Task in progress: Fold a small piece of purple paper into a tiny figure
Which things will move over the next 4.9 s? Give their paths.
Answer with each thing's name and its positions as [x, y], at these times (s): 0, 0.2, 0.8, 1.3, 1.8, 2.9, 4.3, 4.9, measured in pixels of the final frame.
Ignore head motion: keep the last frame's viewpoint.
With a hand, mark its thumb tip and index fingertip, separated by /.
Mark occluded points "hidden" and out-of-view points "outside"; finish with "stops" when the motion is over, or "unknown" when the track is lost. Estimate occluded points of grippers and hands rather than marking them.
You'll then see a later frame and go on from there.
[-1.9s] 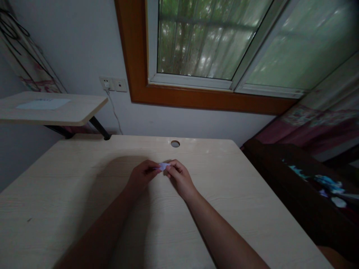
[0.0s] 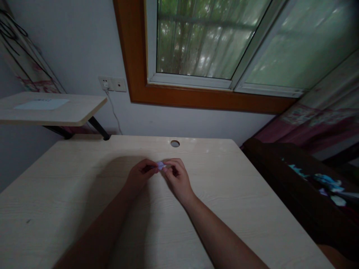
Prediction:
right hand: [164, 169]/[163, 164] [164, 169]/[163, 165] [162, 170]/[161, 169] [163, 170]/[161, 169] [163, 170]/[162, 170] [162, 171]/[159, 172] [162, 170]/[164, 160] [164, 169]/[163, 164]

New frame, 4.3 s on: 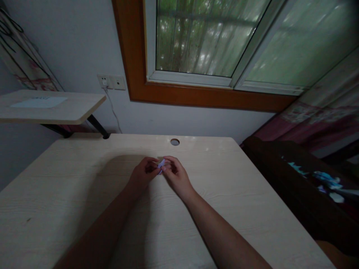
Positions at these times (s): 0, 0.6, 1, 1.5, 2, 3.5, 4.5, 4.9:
left hand: [160, 170]/[157, 162] [161, 171]/[158, 164] [158, 166]/[156, 160] [159, 167]/[158, 160] [160, 170]/[159, 169] [161, 170]/[160, 171] [162, 172]/[157, 169] [162, 171]/[157, 168]
right hand: [162, 168]/[164, 159] [164, 167]/[163, 162] [165, 166]/[164, 163] [162, 170]/[160, 168] [165, 167]/[163, 167] [165, 166]/[165, 167] [165, 168]/[163, 169] [166, 166]/[167, 162]

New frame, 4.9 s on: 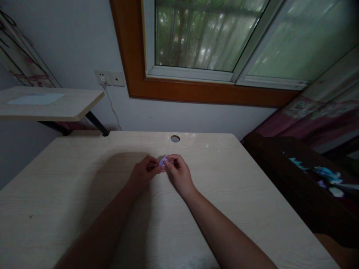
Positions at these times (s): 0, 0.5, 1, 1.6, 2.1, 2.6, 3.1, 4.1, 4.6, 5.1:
left hand: [162, 168]/[157, 164] [162, 166]/[157, 164] [163, 167]/[158, 165] [162, 166]/[162, 169] [163, 168]/[161, 170] [163, 168]/[161, 171] [162, 166]/[161, 170] [163, 168]/[161, 172] stops

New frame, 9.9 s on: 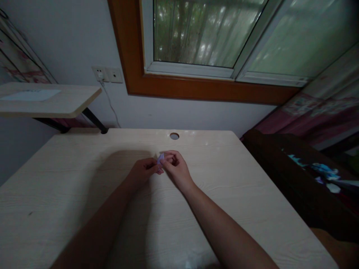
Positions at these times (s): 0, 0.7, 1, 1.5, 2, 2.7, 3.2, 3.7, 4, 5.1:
left hand: [161, 165]/[161, 170] [162, 166]/[160, 171] [161, 164]/[160, 167] [162, 165]/[160, 168] [162, 165]/[160, 170] [161, 163]/[159, 168] [162, 166]/[161, 170] [163, 167]/[161, 172] [162, 167]/[161, 171] [160, 161]/[159, 163]
right hand: [162, 161]/[165, 154] [165, 161]/[170, 152] [162, 162]/[167, 153] [164, 162]/[167, 154] [165, 161]/[169, 153] [168, 156]/[167, 154] [165, 159]/[167, 153] [169, 157]/[172, 151] [171, 155]/[174, 151] [170, 155]/[170, 154]

